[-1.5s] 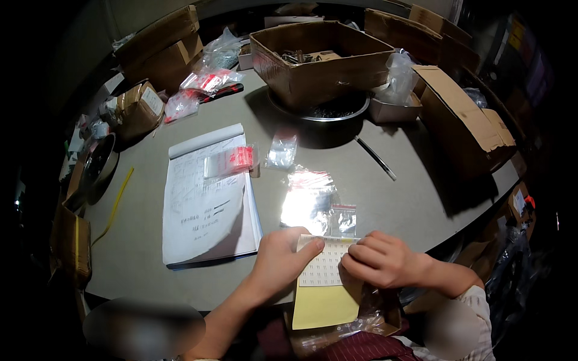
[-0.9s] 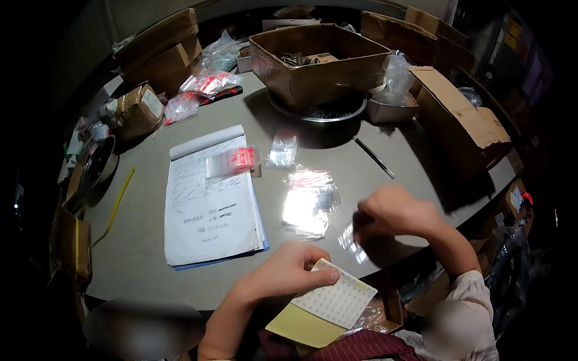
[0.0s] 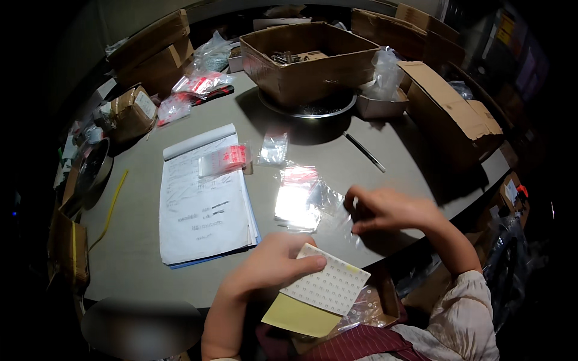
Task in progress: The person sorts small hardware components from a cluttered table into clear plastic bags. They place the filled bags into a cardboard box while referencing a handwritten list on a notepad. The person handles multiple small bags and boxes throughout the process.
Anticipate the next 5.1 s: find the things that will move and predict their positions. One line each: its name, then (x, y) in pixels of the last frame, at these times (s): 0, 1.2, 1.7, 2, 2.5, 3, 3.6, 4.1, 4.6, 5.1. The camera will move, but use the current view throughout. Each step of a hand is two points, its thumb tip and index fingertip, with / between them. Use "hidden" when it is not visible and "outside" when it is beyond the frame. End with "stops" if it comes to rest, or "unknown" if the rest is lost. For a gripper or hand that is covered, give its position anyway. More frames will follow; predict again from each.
sticker sheet with yellow backing: (318, 291) (319, 271) (325, 274) (325, 278) (325, 279) (338, 276) (346, 274) (346, 276) (276, 265) (322, 261)
small clear zip bag: (323, 197) (323, 197) (334, 204) (331, 196) (328, 194) (330, 195) (329, 190) (333, 194) (350, 250) hidden
left hand: (323, 262)/(317, 262) (314, 231)/(307, 237) (323, 241)/(315, 245) (325, 246)/(318, 248) (328, 248)/(318, 251) (339, 254)/(334, 243) (339, 245)/(330, 234) (334, 254)/(327, 245) (226, 229)/(238, 231) (305, 235)/(304, 231)
right hand: (355, 229)/(357, 206) (338, 241)/(335, 230) (341, 204)/(349, 187) (336, 192)/(335, 182) (341, 193)/(336, 179) (339, 196)/(335, 189) (343, 183)/(341, 174) (335, 197)/(335, 178) (360, 259)/(361, 238) (355, 235)/(343, 218)

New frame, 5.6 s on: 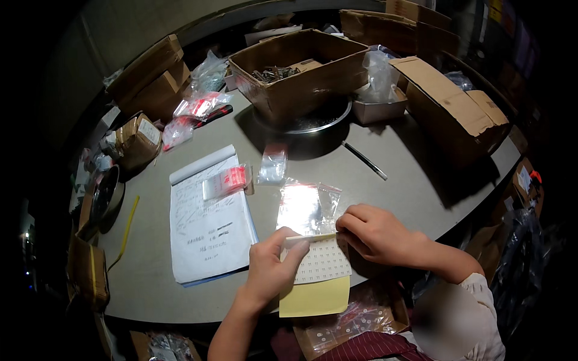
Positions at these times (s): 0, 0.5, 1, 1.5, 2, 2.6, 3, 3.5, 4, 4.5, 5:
sticker sheet with yellow backing: (317, 274) (315, 274) (321, 287) (320, 287) (306, 274) (330, 275) (332, 281) (324, 283) (327, 286) (330, 286) (318, 272)
small clear zip bag: (328, 204) (328, 204) (334, 208) (337, 210) (363, 270) hidden hidden hidden hidden hidden hidden
small clear zip bag: hidden hidden hidden hidden (325, 207) (325, 207) (325, 207) (325, 207) (344, 204) (341, 212) (366, 224)
left hand: (305, 246)/(302, 244) (305, 241)/(303, 240) (322, 259)/(318, 256) (323, 262)/(319, 258) (286, 244)/(288, 243) (309, 244)/(303, 248) (305, 236)/(305, 249) (312, 236)/(310, 251) (321, 243)/(316, 258) (321, 244)/(316, 257) (287, 232)/(295, 244)
right hand: (346, 237)/(344, 227) (340, 215)/(340, 208) (340, 201)/(347, 187) (327, 200)/(330, 185) (370, 264)/(358, 244) (333, 247)/(323, 229) (334, 250)/(323, 236) (344, 253)/(331, 241) (352, 202)/(356, 189) (325, 195)/(324, 186) (365, 221)/(368, 194)

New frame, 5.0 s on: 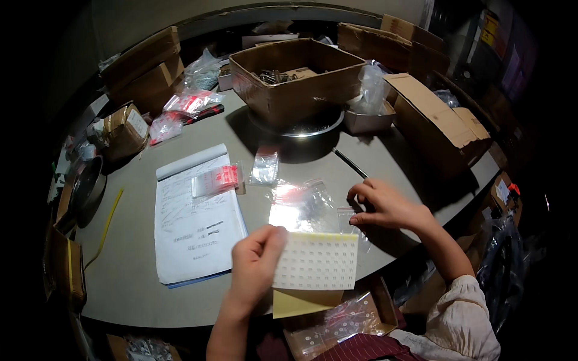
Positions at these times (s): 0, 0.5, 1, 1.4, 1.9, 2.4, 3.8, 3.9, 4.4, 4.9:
sticker sheet with yellow backing: (312, 273) (326, 271) (327, 280) (325, 289) (327, 282) (326, 289) (334, 314) (336, 314) stops
small clear zip bag: (318, 199) (318, 199) (318, 199) (318, 199) (310, 201) (329, 224) (360, 263) (359, 263) (354, 266) (354, 266)
left hand: (282, 232)/(288, 245) (289, 240)/(288, 246) (305, 247)/(305, 244) (306, 249)/(307, 251) (308, 248)/(308, 253) (314, 255)/(313, 254) (335, 289)/(333, 284) (335, 291)/(334, 285) (333, 293)/(336, 287) (331, 296)/(336, 289)
right hand: (353, 225)/(355, 200) (356, 236)/(355, 221) (326, 248)/(315, 234) (332, 258)/(320, 251) (317, 200)/(318, 194) (339, 215)/(347, 206) (364, 271)/(360, 249) (365, 274)/(363, 252) (362, 281)/(360, 270) (361, 281)/(361, 271)

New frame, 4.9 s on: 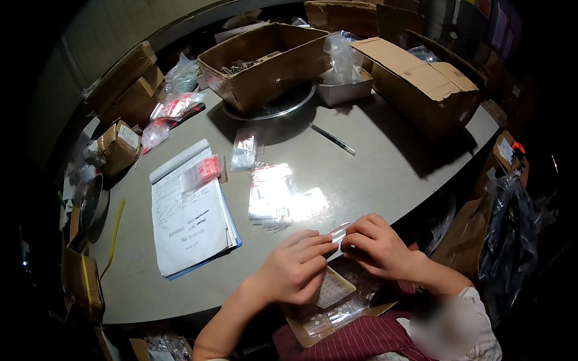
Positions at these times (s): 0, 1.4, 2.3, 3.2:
sticker sheet with yellow backing: (328, 289) (328, 289) (325, 294) (330, 232)
small clear zip bag: (339, 239) (342, 254) hidden hidden
left hand: (318, 272)/(322, 265) (324, 276)/(324, 265) (299, 275)/(300, 271) (246, 319)/(254, 316)
right hand: (351, 255)/(348, 245) (358, 268)/(353, 259) (346, 239)/(325, 210) (324, 195)/(317, 195)

